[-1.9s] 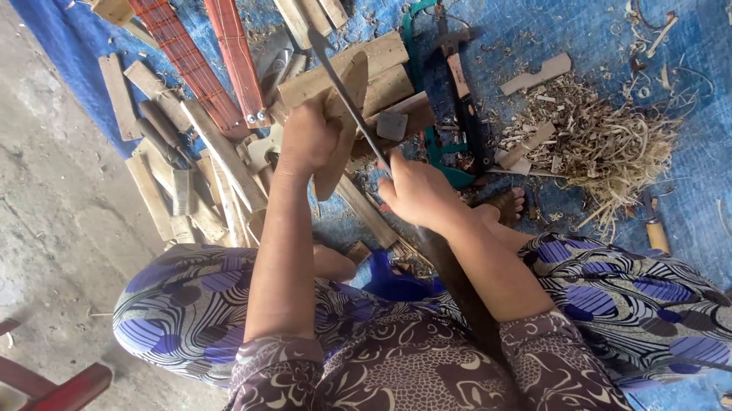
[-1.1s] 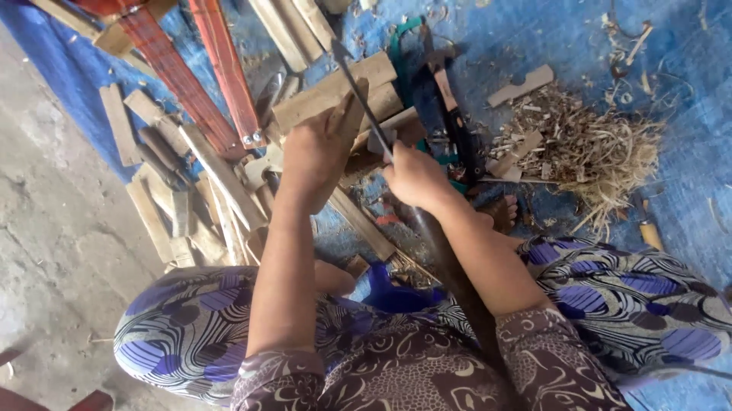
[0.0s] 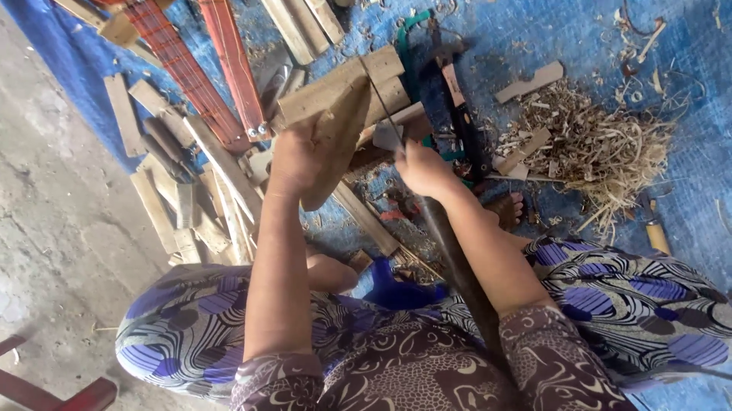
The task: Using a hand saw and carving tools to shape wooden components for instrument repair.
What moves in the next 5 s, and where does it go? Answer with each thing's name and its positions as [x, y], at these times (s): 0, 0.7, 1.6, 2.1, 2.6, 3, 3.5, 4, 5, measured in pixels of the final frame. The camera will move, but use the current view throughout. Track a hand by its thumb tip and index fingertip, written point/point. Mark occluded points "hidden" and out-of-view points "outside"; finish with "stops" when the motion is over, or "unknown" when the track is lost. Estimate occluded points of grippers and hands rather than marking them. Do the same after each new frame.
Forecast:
long-handled hooked machete: [428, 203] [430, 210] [428, 238] [431, 245] [429, 235] [431, 238] [442, 225] [476, 183] [493, 140]
round wooden disc with braces: [336, 142] [331, 126] [315, 103] [324, 99] [331, 96] [344, 78] [421, 42] [421, 42] outside
left hand: [326, 143]/[331, 118] [324, 140]/[331, 114] [302, 91]/[290, 67] [297, 59]/[291, 49] [297, 58]/[291, 39] [299, 67]/[288, 42] [346, 89]/[337, 99] [367, 77]/[362, 81] outside
right hand: [403, 161]/[404, 165] [404, 165]/[398, 166] [401, 202]/[391, 200] [395, 197]/[395, 202] [389, 176]/[389, 189] [391, 182]/[394, 192] [416, 173]/[422, 188] [464, 111]/[451, 127] [483, 75]/[470, 78]

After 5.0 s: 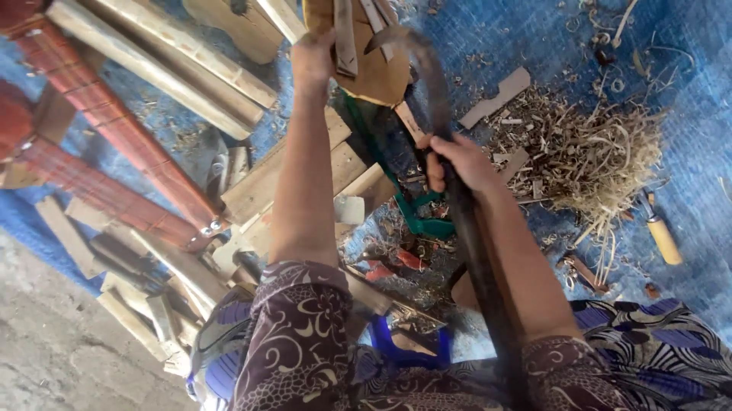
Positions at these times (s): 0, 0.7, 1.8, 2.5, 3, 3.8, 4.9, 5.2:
long-handled hooked machete: [462, 205] [380, 257] [382, 299] [402, 282] [403, 314] [392, 317] [393, 299] [392, 315]
round wooden disc with braces: [359, 43] [291, 209] [280, 230] [265, 201] [254, 205] [252, 207] [254, 206] [249, 210]
left hand: [329, 36]/[332, 42] [280, 227]/[270, 231] [272, 244]/[260, 237] [255, 190]/[245, 192] [257, 188]/[229, 176] [253, 206]/[229, 179] [263, 194]/[217, 180] [262, 194]/[218, 182]
right hand: [433, 141]/[420, 146] [333, 206]/[344, 205] [331, 252]/[336, 235] [355, 237]/[361, 242] [342, 260]/[352, 261] [332, 266]/[344, 269] [339, 249]/[353, 253] [334, 267]/[345, 268]

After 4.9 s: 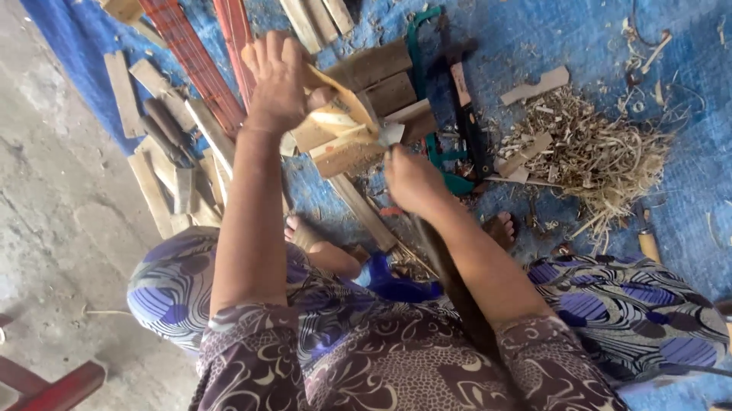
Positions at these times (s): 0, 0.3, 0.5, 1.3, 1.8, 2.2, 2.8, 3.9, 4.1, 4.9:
long-handled hooked machete: [421, 223] [426, 227] [417, 220] [423, 228] [416, 230] [419, 233] [446, 218] [420, 225] [413, 219] [437, 192]
round wooden disc with braces: [326, 97] [320, 100] [316, 96] [326, 92] [325, 83] [329, 85] [327, 66] [332, 127] [343, 126] [318, 133]
left hand: [340, 87]/[299, 62] [339, 87]/[298, 65] [339, 88]/[298, 62] [339, 102]/[302, 81] [296, 117]/[264, 118] [295, 112]/[283, 112] [310, 79]/[303, 86] [323, 132]/[317, 95] [333, 132]/[324, 100] [301, 125]/[284, 98]
right hand: [387, 164]/[396, 173] [388, 170]/[395, 176] [382, 162]/[386, 176] [387, 170]/[399, 177] [384, 181]/[391, 181] [388, 190]/[394, 189] [415, 158]/[417, 168] [382, 164]/[386, 161] [385, 158]/[388, 158] [407, 120]/[405, 130]

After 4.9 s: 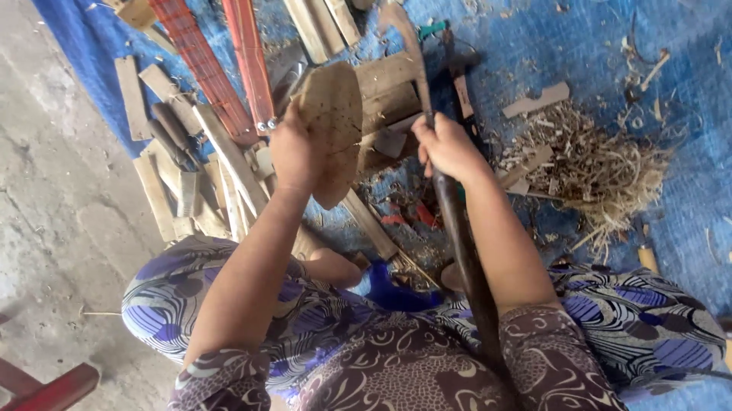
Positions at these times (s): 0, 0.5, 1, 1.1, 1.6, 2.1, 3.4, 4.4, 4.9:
long-handled hooked machete: [445, 194] [413, 175] [426, 195] [423, 194] [410, 216] [413, 210] [426, 205] [398, 227] [405, 225]
round wooden disc with braces: [331, 134] [326, 138] [333, 140] [335, 147] [349, 155] [336, 135] [347, 128] [345, 135] [344, 136]
wooden work block of stacked planks: [364, 116] [361, 114] [354, 138] stops
left hand: [315, 125]/[300, 99] [312, 123]/[293, 103] [315, 125]/[307, 104] [318, 129]/[310, 109] [330, 132]/[321, 118] [336, 136]/[315, 109] [339, 152]/[319, 127] [334, 147]/[331, 152] [340, 146]/[331, 147]
right hand: [418, 124]/[416, 133] [399, 121]/[400, 116] [402, 146]/[404, 141] [391, 147]/[393, 144] [382, 170]/[385, 163] [381, 168]/[387, 154] [398, 156]/[394, 153] [371, 192]/[374, 173] [376, 186]/[380, 168]

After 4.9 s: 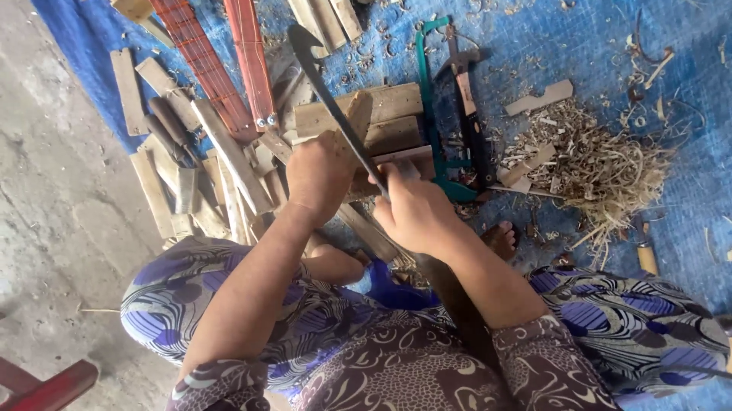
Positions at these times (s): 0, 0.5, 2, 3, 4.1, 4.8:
long-handled hooked machete: [407, 234] [401, 243] [406, 224] [416, 227] [454, 205] [407, 206]
round wooden disc with braces: [347, 143] [351, 149] [354, 143] [337, 173] [335, 159] [323, 159]
left hand: [342, 154]/[333, 154] [345, 154]/[342, 163] [342, 155]/[338, 154] [327, 155]/[325, 153] [326, 150]/[324, 141] [320, 161]/[315, 157]
right hand: [378, 195]/[382, 176] [373, 208]/[383, 185] [383, 191]/[390, 168] [461, 153]/[476, 135] [433, 220]/[401, 146] [371, 172]/[372, 186]

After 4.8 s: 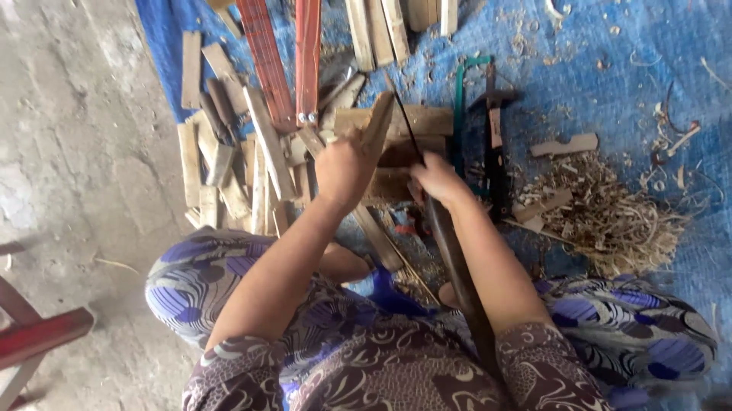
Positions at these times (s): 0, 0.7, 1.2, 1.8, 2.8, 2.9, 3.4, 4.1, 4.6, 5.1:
long-handled hooked machete: [436, 208] [436, 211] [436, 210] [436, 215] [440, 229] [436, 216] [440, 210] [437, 209] [435, 213] [447, 224]
left hand: [365, 148]/[360, 143] [367, 159]/[358, 149] [369, 164]/[361, 157] [369, 166]/[361, 158] [368, 173]/[365, 160] [367, 173]/[363, 160] [367, 170]/[361, 158] [366, 171]/[361, 157] [365, 174]/[361, 159] [371, 169]/[364, 158]
right hand: [409, 168]/[408, 182] [419, 166]/[403, 160] [419, 171]/[403, 168] [419, 174]/[409, 176] [416, 184]/[404, 184] [418, 174]/[409, 177] [418, 170]/[411, 171] [419, 166]/[414, 176] [415, 171]/[412, 176] [425, 178]/[419, 185]

